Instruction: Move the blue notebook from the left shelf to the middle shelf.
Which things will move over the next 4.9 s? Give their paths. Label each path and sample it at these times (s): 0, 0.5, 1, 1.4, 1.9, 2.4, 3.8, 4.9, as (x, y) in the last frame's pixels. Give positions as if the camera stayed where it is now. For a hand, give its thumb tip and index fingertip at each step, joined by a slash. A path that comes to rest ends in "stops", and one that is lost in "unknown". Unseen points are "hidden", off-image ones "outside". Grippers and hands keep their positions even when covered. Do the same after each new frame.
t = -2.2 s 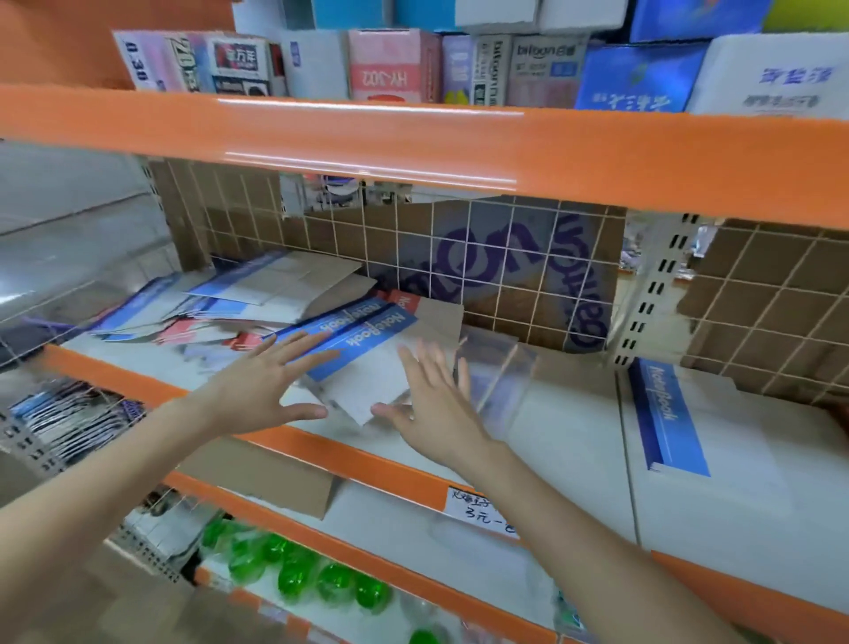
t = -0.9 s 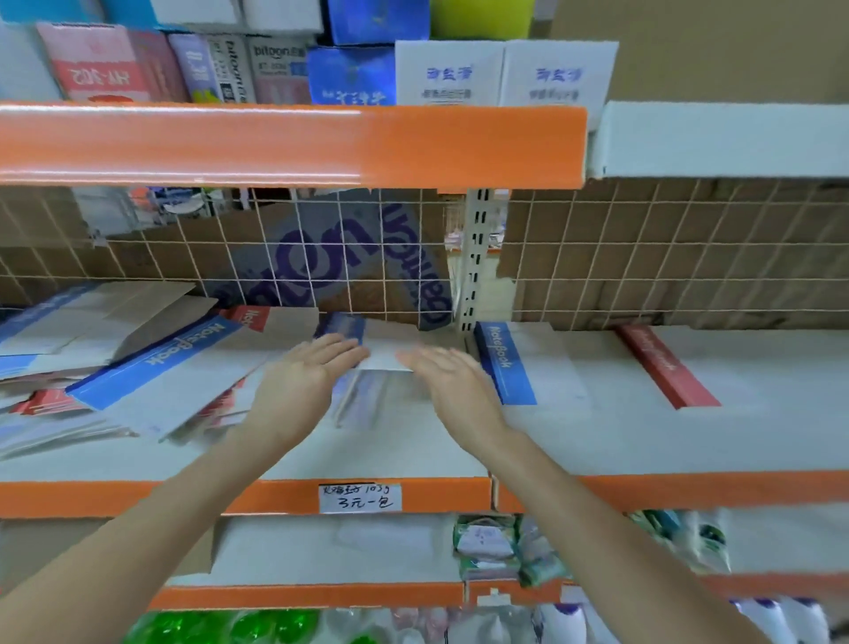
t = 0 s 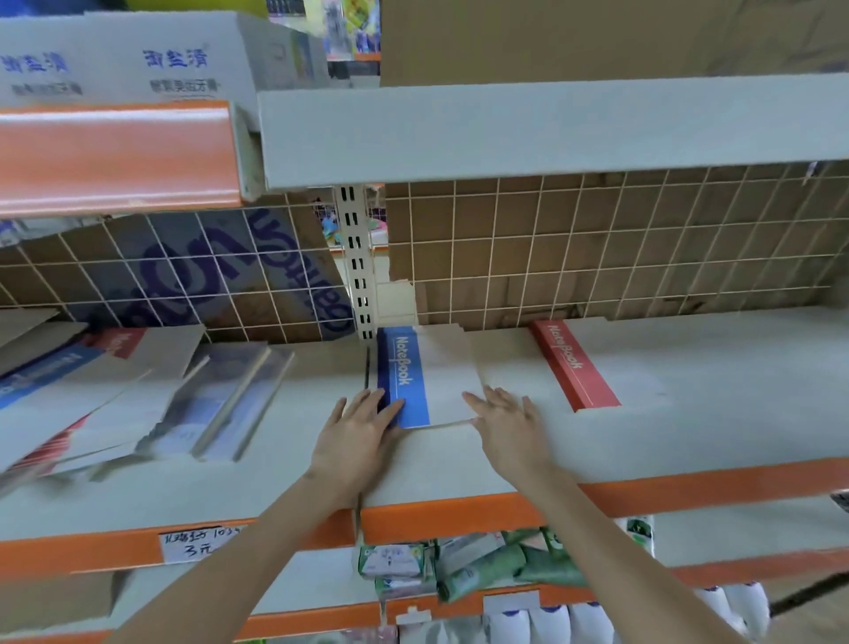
blue and white notebook: (60, 394) (60, 394) (60, 394) (60, 394) (60, 394) (92, 403) (187, 394) (426, 374)
left hand: (392, 420)/(398, 385) (385, 421)/(386, 388) (375, 418)/(364, 376) (182, 435)/(185, 398) outside outside (71, 500)/(133, 436) (397, 413)/(399, 380)
right hand: (479, 415)/(465, 381) (465, 410)/(459, 379) (435, 406)/(448, 358) (256, 429)/(263, 372) outside (1, 485)/outside (213, 435)/(165, 396) (444, 411)/(451, 377)

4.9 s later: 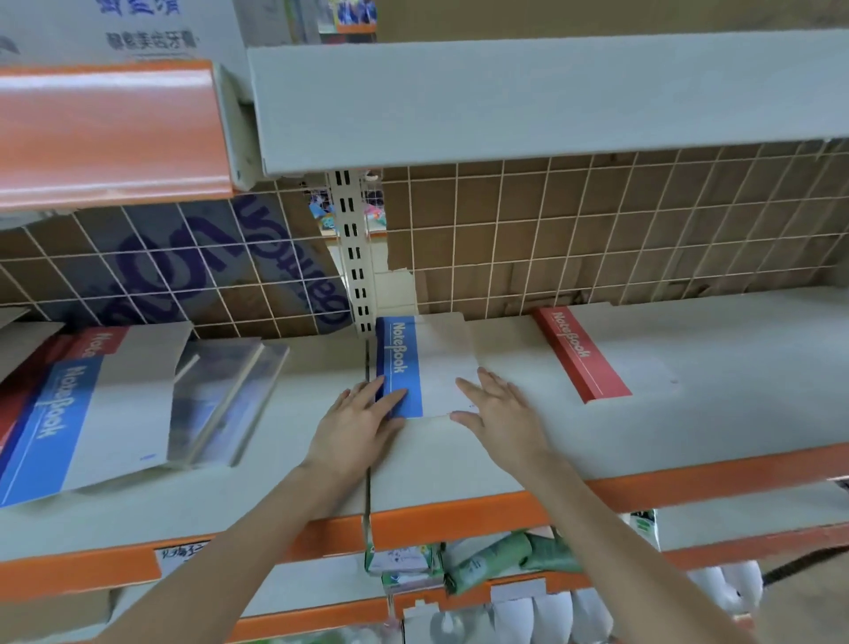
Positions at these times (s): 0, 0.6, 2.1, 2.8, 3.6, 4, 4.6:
blue and white notebook: (96, 420) (96, 420) (96, 420) (125, 413) (295, 355) (425, 365) (428, 370)
left hand: (402, 410)/(402, 375) (403, 411)/(399, 381) (388, 414)/(386, 388) (88, 490)/(53, 421) (224, 439)/(261, 383) (388, 418)/(419, 373) (411, 421)/(391, 377)
right hand: (450, 407)/(456, 369) (453, 406)/(463, 365) (461, 409)/(468, 365) (152, 484)/(146, 396) (338, 398)/(300, 363) (466, 405)/(444, 366) (445, 424)/(459, 367)

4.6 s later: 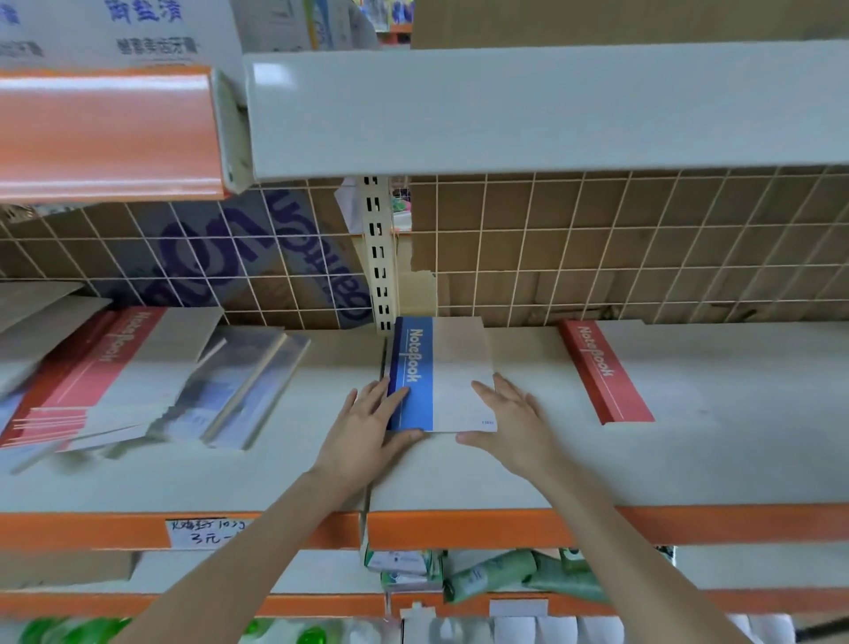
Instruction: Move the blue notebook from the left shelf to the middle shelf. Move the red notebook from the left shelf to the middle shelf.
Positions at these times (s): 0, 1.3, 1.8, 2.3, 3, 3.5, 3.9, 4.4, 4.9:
red and white notebook: (137, 360) (137, 360) (137, 360) (137, 360) (120, 371) (164, 395) (425, 387) (641, 401) (639, 383)
left hand: (419, 425)/(403, 378) (385, 416)/(389, 375) (393, 425)/(379, 379) (126, 432)/(130, 377) (74, 428)/(78, 377) (88, 434)/(135, 382) (355, 428)/(401, 381) (622, 434)/(643, 390) (641, 442)/(619, 393)
right hand: (453, 430)/(474, 374) (476, 419)/(488, 368) (466, 429)/(484, 357) (215, 444)/(244, 360) (110, 438)/(141, 378) (210, 461)/(168, 392) (482, 468)/(442, 395) (735, 465)/(682, 400) (681, 448)/(661, 400)

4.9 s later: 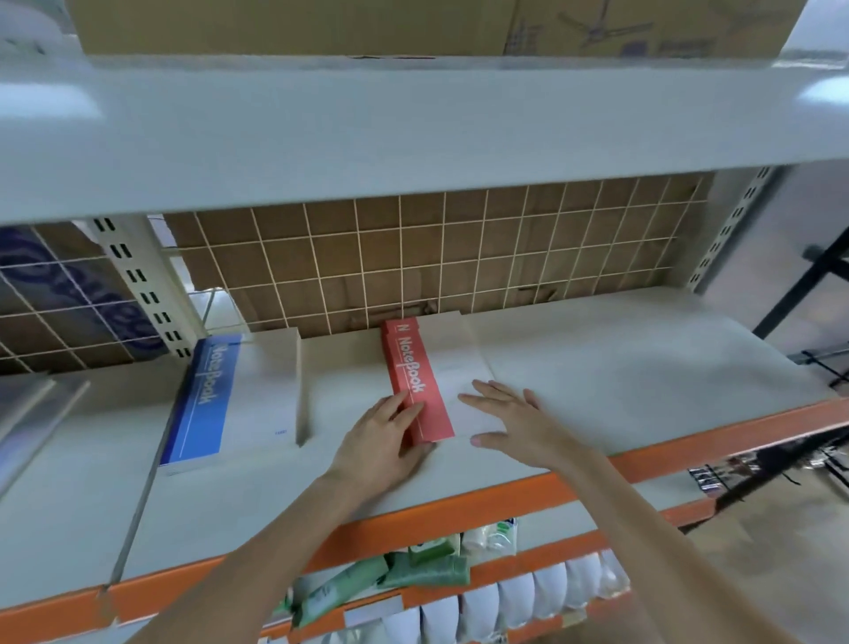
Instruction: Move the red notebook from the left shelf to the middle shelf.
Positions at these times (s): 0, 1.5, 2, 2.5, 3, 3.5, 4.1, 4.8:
red and white notebook: (443, 376) (440, 364) (437, 363) (434, 357) stops
left hand: (432, 437)/(420, 390) (411, 415)/(404, 398) (409, 420)/(400, 405) (268, 437)/(258, 410) outside outside outside outside
right hand: (471, 434)/(458, 390) (493, 399)/(486, 371) (491, 399)/(483, 371) (393, 398)/(394, 343) outside outside outside outside

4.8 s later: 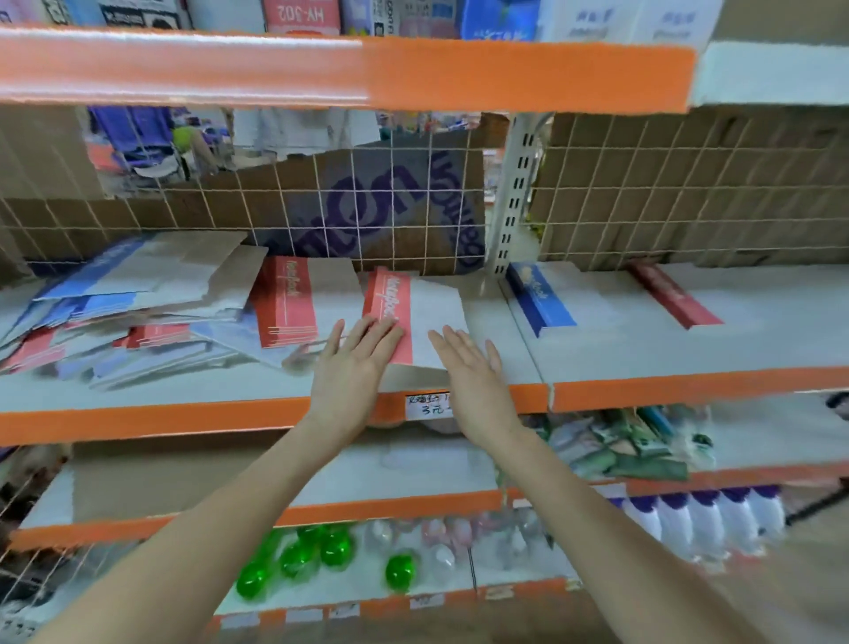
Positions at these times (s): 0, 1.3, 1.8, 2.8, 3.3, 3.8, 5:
red and white notebook: (414, 320) (716, 291) (707, 296) (698, 296) stops
left hand: (366, 358)/(396, 320) (696, 315)/(719, 280) (746, 321)/(692, 301) (700, 327)/(679, 308) (703, 327)/(681, 309) (730, 317)/(654, 315) (309, 334)/(276, 295)
right hand: (466, 383)/(436, 321) (778, 319)/(742, 286) (740, 334)/(721, 303) (748, 323)/(737, 305) (748, 323)/(737, 305) (730, 312)/(719, 279) (350, 323)/(353, 279)

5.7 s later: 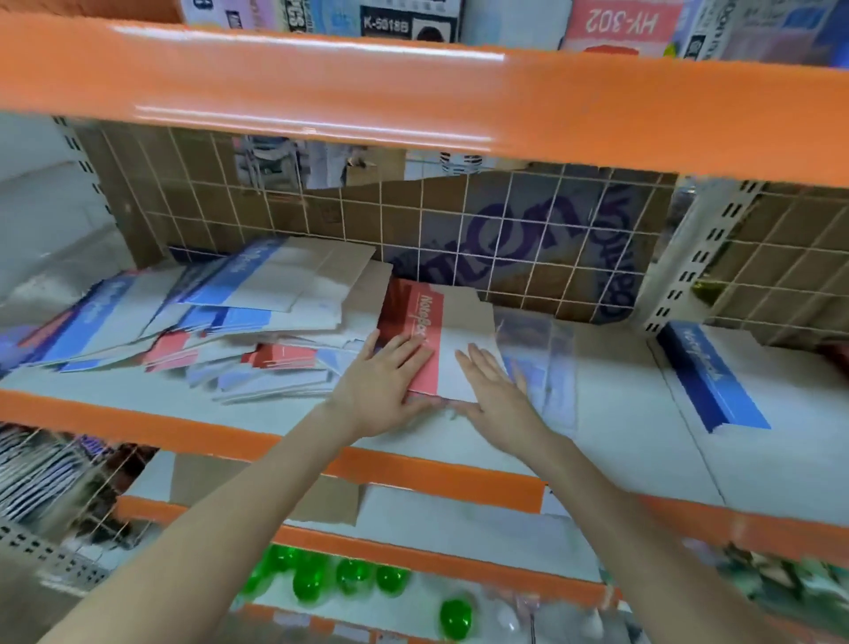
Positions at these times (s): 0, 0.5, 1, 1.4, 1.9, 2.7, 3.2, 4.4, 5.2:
red and white notebook: (448, 343) (465, 387) (703, 445) outside outside outside outside outside outside
left hand: (442, 398)/(430, 338) (411, 418)/(451, 376) (654, 465)/(713, 430) outside outside outside outside outside outside
right hand: (448, 397)/(459, 347) (512, 469)/(480, 388) (760, 537)/(741, 449) outside outside outside outside outside outside

